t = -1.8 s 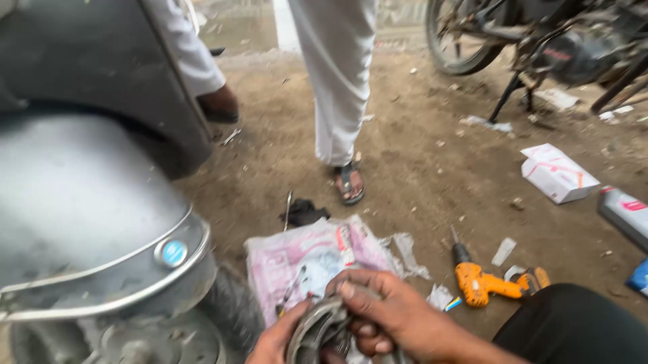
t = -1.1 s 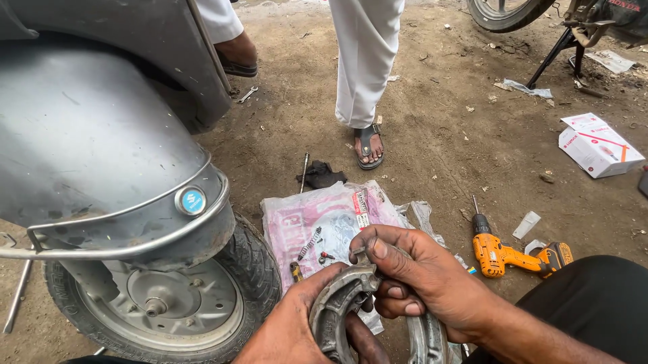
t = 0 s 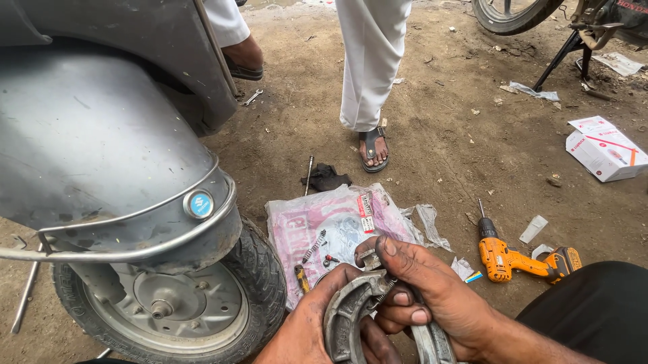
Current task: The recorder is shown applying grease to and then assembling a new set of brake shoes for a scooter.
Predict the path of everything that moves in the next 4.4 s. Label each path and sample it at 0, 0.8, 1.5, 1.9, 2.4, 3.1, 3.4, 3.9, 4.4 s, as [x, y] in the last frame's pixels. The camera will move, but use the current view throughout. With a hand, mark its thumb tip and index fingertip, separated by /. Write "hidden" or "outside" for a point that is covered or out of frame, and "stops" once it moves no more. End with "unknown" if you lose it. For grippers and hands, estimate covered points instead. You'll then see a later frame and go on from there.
pair of curved metal brake shoes: [383, 318] [385, 317] [390, 320] [387, 322] [389, 320] [354, 293] [344, 297] stops
left hand: [368, 336]/[378, 277] [384, 356]/[396, 310] [389, 356]/[391, 335] [385, 363]/[393, 331] [385, 360]/[381, 342] [320, 261]/[322, 251] [311, 269]/[315, 255] [325, 265]/[319, 253] [310, 242]/[318, 251]
right hand: [389, 244]/[374, 270] [380, 248]/[371, 274] [377, 255]/[369, 270] [377, 255]/[367, 269] [380, 249]/[373, 263] [378, 319]/[367, 246] [366, 323]/[360, 280] [359, 322]/[348, 264] [365, 317]/[356, 270]

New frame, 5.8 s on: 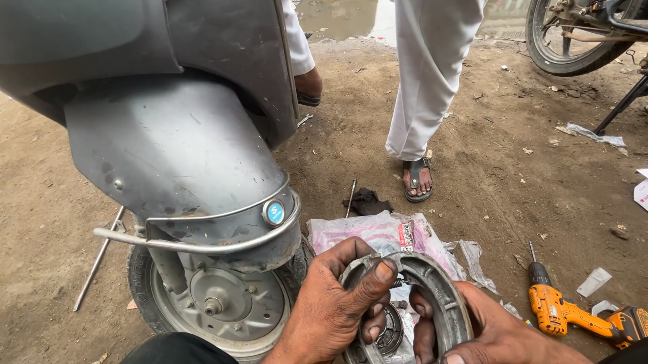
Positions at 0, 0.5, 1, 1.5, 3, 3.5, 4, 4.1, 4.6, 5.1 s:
pair of curved metal brake shoes: [405, 311] [398, 316] [403, 314] [405, 314] [413, 289] [413, 290] [415, 288] [416, 291] [430, 332] [427, 316]
left hand: [390, 264]/[383, 274] [395, 270]/[387, 276] [394, 267]/[393, 277] [394, 267]/[392, 277] [412, 329]/[411, 310] [414, 327]/[419, 315] [415, 327]/[415, 314] [415, 324]/[412, 313] [417, 344]/[416, 275] [424, 313]/[399, 278]
right hand: [452, 357]/[416, 304] [438, 363]/[405, 306] [441, 360]/[411, 305] [429, 359]/[414, 308] [424, 296]/[410, 275] [438, 281]/[413, 278] [432, 287]/[414, 267] [428, 291]/[415, 265] [432, 341]/[422, 305] [466, 261]/[439, 247]

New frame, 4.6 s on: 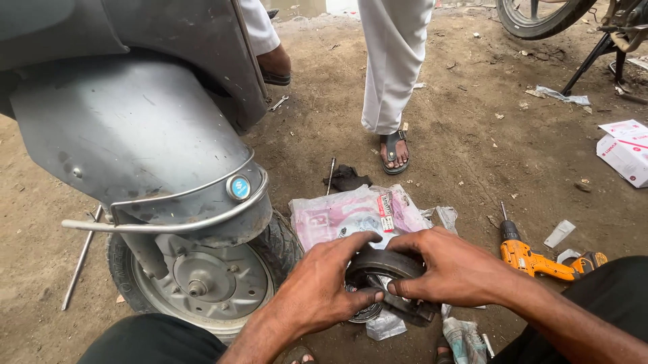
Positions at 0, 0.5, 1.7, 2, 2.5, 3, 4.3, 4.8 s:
pair of curved metal brake shoes: [390, 283] [385, 268] [399, 264] [382, 282] [371, 273] [373, 277] [373, 277] [373, 284]
left hand: [377, 294]/[374, 232] [380, 264]/[359, 237] [385, 242]/[384, 240] [372, 261]/[370, 258] [368, 268]/[360, 257] [368, 268]/[362, 260] [359, 260]/[354, 263] [355, 259]/[350, 264]
right hand: [393, 291]/[385, 262] [420, 216]/[400, 207] [422, 240]/[429, 253] [386, 266]/[384, 267] [369, 264]/[379, 259] [369, 269]/[387, 266] [373, 275]/[384, 266] [374, 283]/[387, 265]

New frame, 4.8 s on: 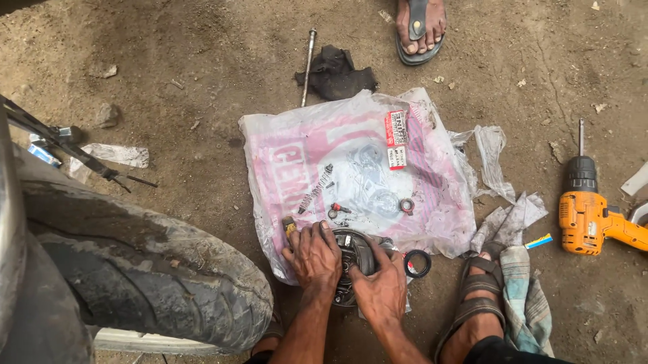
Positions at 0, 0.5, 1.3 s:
pair of curved metal brake shoes: [350, 265] [351, 265] [379, 249]
round brake backing plate: [348, 271] [348, 271] [369, 230]
left hand: [327, 226]/[319, 225] [326, 221]/[319, 222] [366, 219]/[338, 201]
right hand: [353, 268]/[375, 236] [358, 272]/[365, 271] [397, 239]/[394, 252]

